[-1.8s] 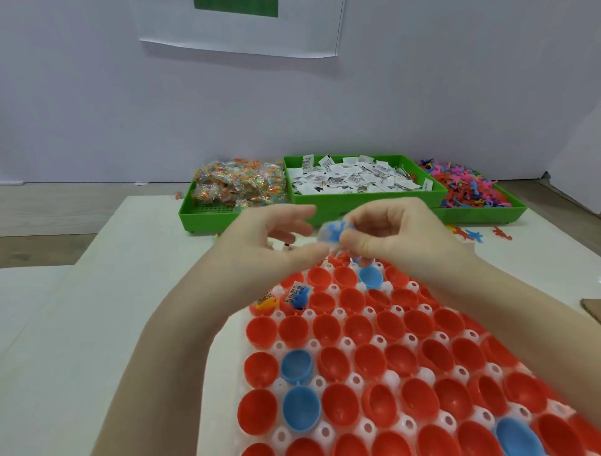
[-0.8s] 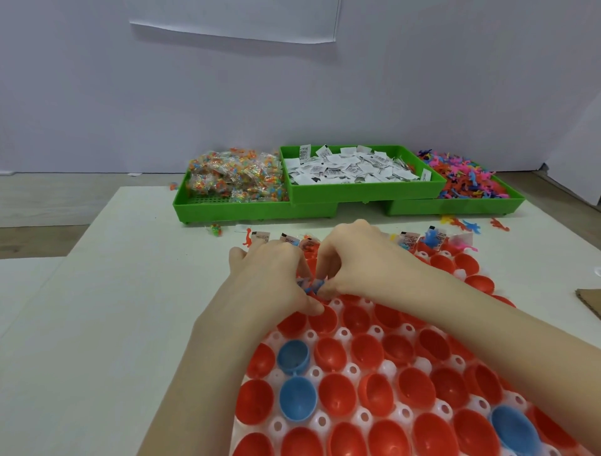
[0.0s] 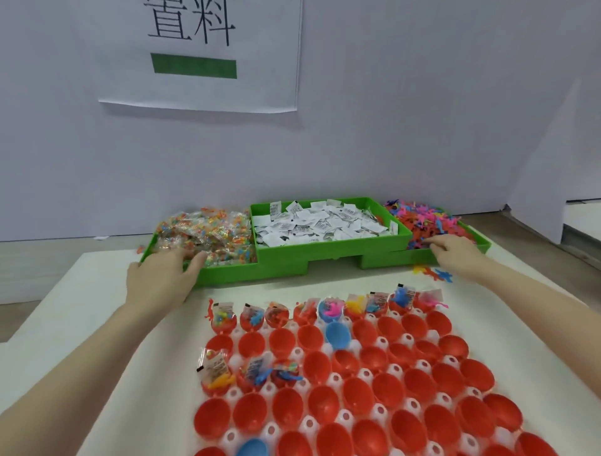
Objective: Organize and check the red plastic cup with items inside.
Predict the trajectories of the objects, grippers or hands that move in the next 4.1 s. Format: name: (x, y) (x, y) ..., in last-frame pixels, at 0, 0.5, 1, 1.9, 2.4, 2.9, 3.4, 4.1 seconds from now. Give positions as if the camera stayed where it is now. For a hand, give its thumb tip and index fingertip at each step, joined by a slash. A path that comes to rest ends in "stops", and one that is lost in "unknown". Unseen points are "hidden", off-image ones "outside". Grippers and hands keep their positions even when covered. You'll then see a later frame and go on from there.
clear candy packet: hidden hidden (182, 251) (208, 270) (211, 271) (242, 271) (302, 268) (330, 226)
white paper sachet: hidden hidden hidden hidden hidden (362, 211) (307, 242) (322, 259)
left hand: (201, 246)/(190, 255) (207, 248)/(194, 269) (193, 241)/(191, 249) (190, 266)/(209, 265) (196, 255)/(206, 255) (236, 260)/(242, 266) (294, 267)/(310, 269) (332, 271)/(348, 265)
right hand: (433, 243)/(424, 239) (426, 248)/(421, 243) (432, 224)/(431, 221) (338, 236)/(347, 232) (338, 231)/(349, 227) (352, 200)/(355, 209) (310, 231)/(276, 243) (372, 224)/(332, 188)

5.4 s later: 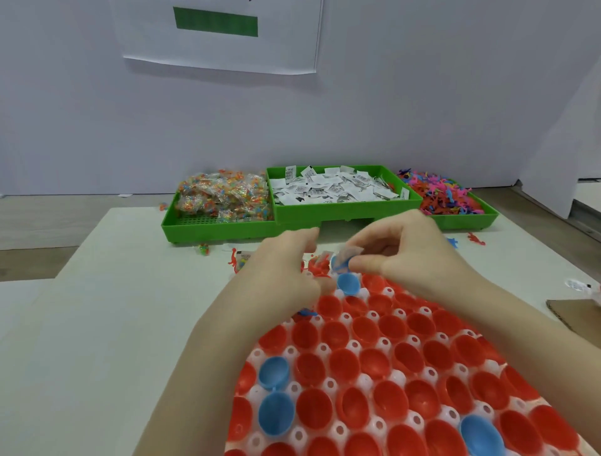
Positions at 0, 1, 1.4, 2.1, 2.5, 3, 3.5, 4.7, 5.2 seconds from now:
clear candy packet: (346, 258) (324, 309) (324, 307) (331, 306) stops
blue plastic toy figure: (343, 263) (342, 285) (342, 293) (336, 313) stops
clear candy packet: hidden hidden hidden hidden hidden (217, 204) (246, 199) hidden hidden
pink plastic toy figure: hidden hidden hidden hidden hidden (448, 180) hidden (442, 209) (449, 220)
left hand: (335, 276)/(326, 222) (332, 308)/(324, 293) (329, 310)/(318, 293) (231, 201)/(225, 209) (232, 217)/(225, 216) (237, 214)/(223, 206) (245, 194)/(250, 190) (366, 218)/(388, 221) (366, 207)/(386, 199)
right hand: (343, 265)/(335, 257) (321, 302)/(313, 305) (321, 300)/(311, 292) (428, 207)/(424, 224) (423, 204)/(425, 212) (451, 186)/(449, 177) (355, 189)/(378, 201) (358, 244)/(364, 246) (390, 218)/(360, 200)

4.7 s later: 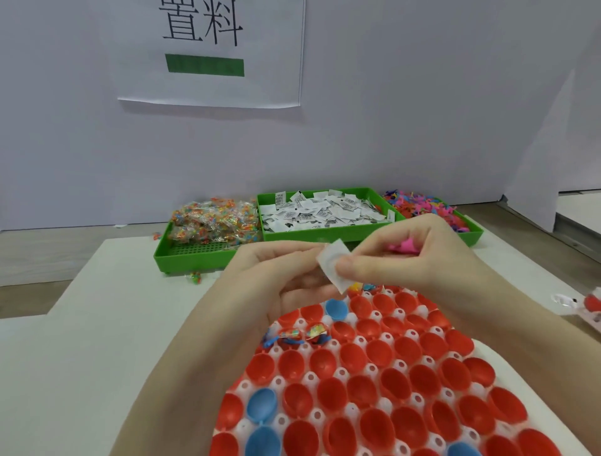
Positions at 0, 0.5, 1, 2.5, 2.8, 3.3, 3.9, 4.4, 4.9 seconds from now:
clear candy packet: hidden hidden hidden (365, 249) (357, 246) (350, 308) hidden hidden (346, 328)
pink plastic toy figure: (406, 246) (418, 255) (375, 259) (370, 273) (362, 263) (352, 312) hidden hidden (347, 334)
white paper sachet: (337, 264) (341, 254) (353, 267) (364, 280) (360, 269) hidden hidden hidden hidden
left hand: (337, 256)/(361, 256) (339, 243)/(357, 236) (353, 247)/(364, 246) (368, 259)/(372, 250) (361, 262)/(365, 252) (359, 333)/(340, 303) (353, 333)/(328, 303) (332, 290)/(304, 270) (211, 241)/(203, 244)
right hand: (330, 282)/(338, 282) (359, 255)/(337, 234) (388, 268)/(367, 231) (366, 268)/(374, 246) (358, 256)/(361, 238) (352, 302)/(351, 311) (345, 320)/(343, 325) (338, 319)/(319, 290) (389, 270)/(389, 279)

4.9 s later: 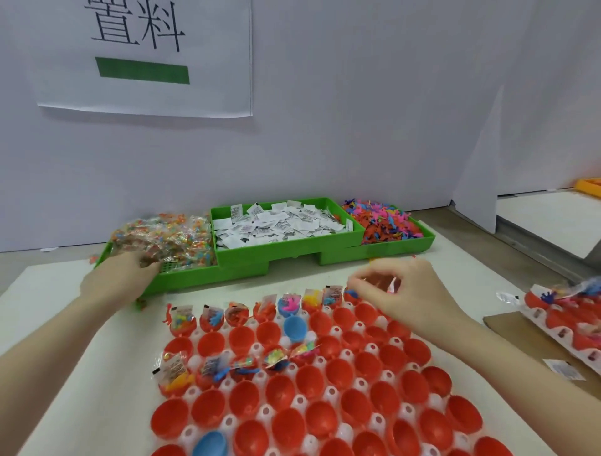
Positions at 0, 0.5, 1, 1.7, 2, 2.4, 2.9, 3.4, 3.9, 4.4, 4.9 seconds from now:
clear candy packet: hidden hidden (145, 252) (147, 258) (161, 284) (188, 292) (190, 291) (232, 284) (325, 328) (324, 309) (337, 311)
red plastic toy figure: hidden hidden hidden hidden hidden hidden hidden (366, 199) (368, 256) (358, 272) (356, 280)
white paper sachet: hidden hidden hidden hidden hidden hidden (321, 205) (326, 203) (324, 298) (316, 282) (332, 285)
left hand: (160, 259)/(152, 262) (149, 268)/(136, 271) (154, 252)/(141, 251) (141, 240)/(134, 243) (161, 254)/(164, 254) (191, 263)/(201, 261) (194, 264)/(201, 265) (234, 272)/(219, 260) (321, 294)/(338, 295) (315, 301)/(300, 280) (334, 309)/(353, 278)
right hand: (345, 281)/(346, 291) (367, 233)/(372, 230) (363, 231)/(369, 239) (380, 217)/(382, 221) (396, 203)/(377, 199) (310, 220)/(327, 223) (322, 197)/(322, 204) (313, 204)/(318, 206) (306, 298)/(317, 307) (345, 309)/(311, 254) (332, 299)/(306, 267)

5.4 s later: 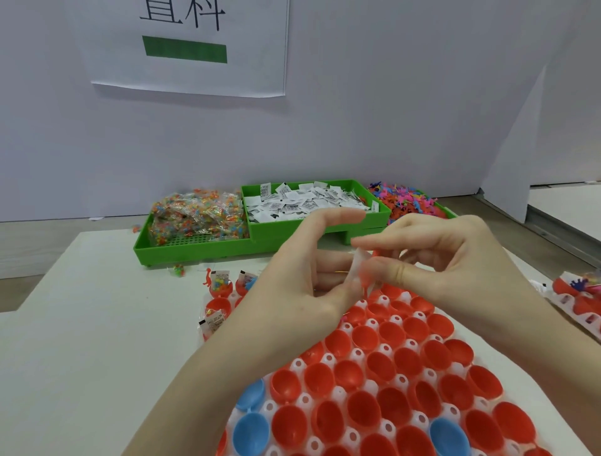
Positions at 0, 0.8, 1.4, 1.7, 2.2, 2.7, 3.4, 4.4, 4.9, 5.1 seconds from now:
red plastic toy figure: (368, 270) (369, 291) (362, 300) (366, 293) hidden hidden (352, 323) stops
white paper sachet: (358, 266) (366, 290) (358, 299) (363, 290) (349, 307) (358, 308) stops
left hand: (375, 276)/(383, 216) (346, 300)/(347, 269) (321, 326)/(328, 286) (299, 287)/(319, 271) (324, 311)/(331, 281) (339, 303)/(345, 284) (196, 232)/(187, 240) (214, 211)/(201, 223) (173, 210)/(168, 206) (181, 229)/(178, 217)
right hand: (357, 267)/(345, 245) (361, 285)/(357, 291) (357, 292)/(354, 299) (365, 287)/(359, 292) (350, 310)/(337, 302) (349, 312)/(339, 290) (405, 224)/(401, 219) (396, 203)/(400, 208) (385, 178)/(393, 193) (352, 199)/(360, 211)

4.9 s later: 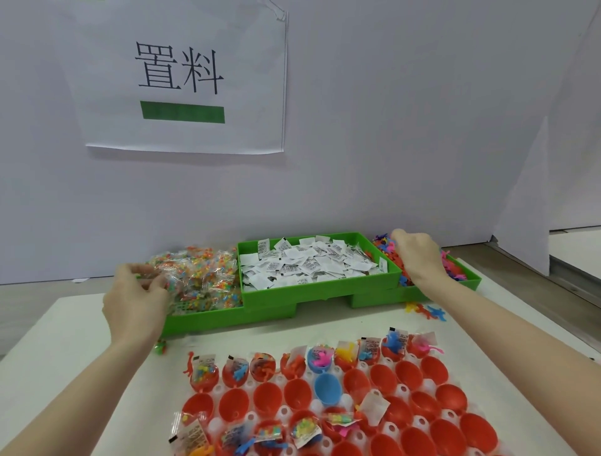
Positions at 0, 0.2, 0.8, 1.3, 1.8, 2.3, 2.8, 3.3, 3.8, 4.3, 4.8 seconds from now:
clear candy packet: hidden hidden (158, 295) (170, 307) (257, 322) (403, 368) (404, 376) (388, 359) (387, 355) (399, 364) (403, 387)
pink plastic toy figure: (391, 246) hidden hidden hidden hidden (546, 393) (517, 379) (455, 349) (421, 394) (407, 394) (416, 406)
white paper sachet: hidden hidden hidden hidden (361, 244) (429, 398) (422, 377) (394, 387) (397, 388) (411, 406) (414, 413)
left hand: (159, 275)/(153, 270) (167, 295)/(165, 281) (163, 290)/(172, 294) (164, 285)/(166, 283) (246, 326)/(259, 296) (418, 389)/(431, 367) (492, 402)/(436, 363) (388, 375)/(387, 334) (396, 376)/(399, 345) (403, 372)/(417, 369) (404, 386)/(442, 388)
right hand: (392, 234)/(402, 252) (356, 256)/(366, 268) (357, 261)/(362, 265) (351, 270)/(366, 266) (360, 247)/(362, 247) (428, 440)/(435, 406) (411, 397)/(412, 387) (418, 318)/(370, 302) (457, 419)/(412, 360) (436, 419)/(397, 353) (421, 414)/(391, 390)

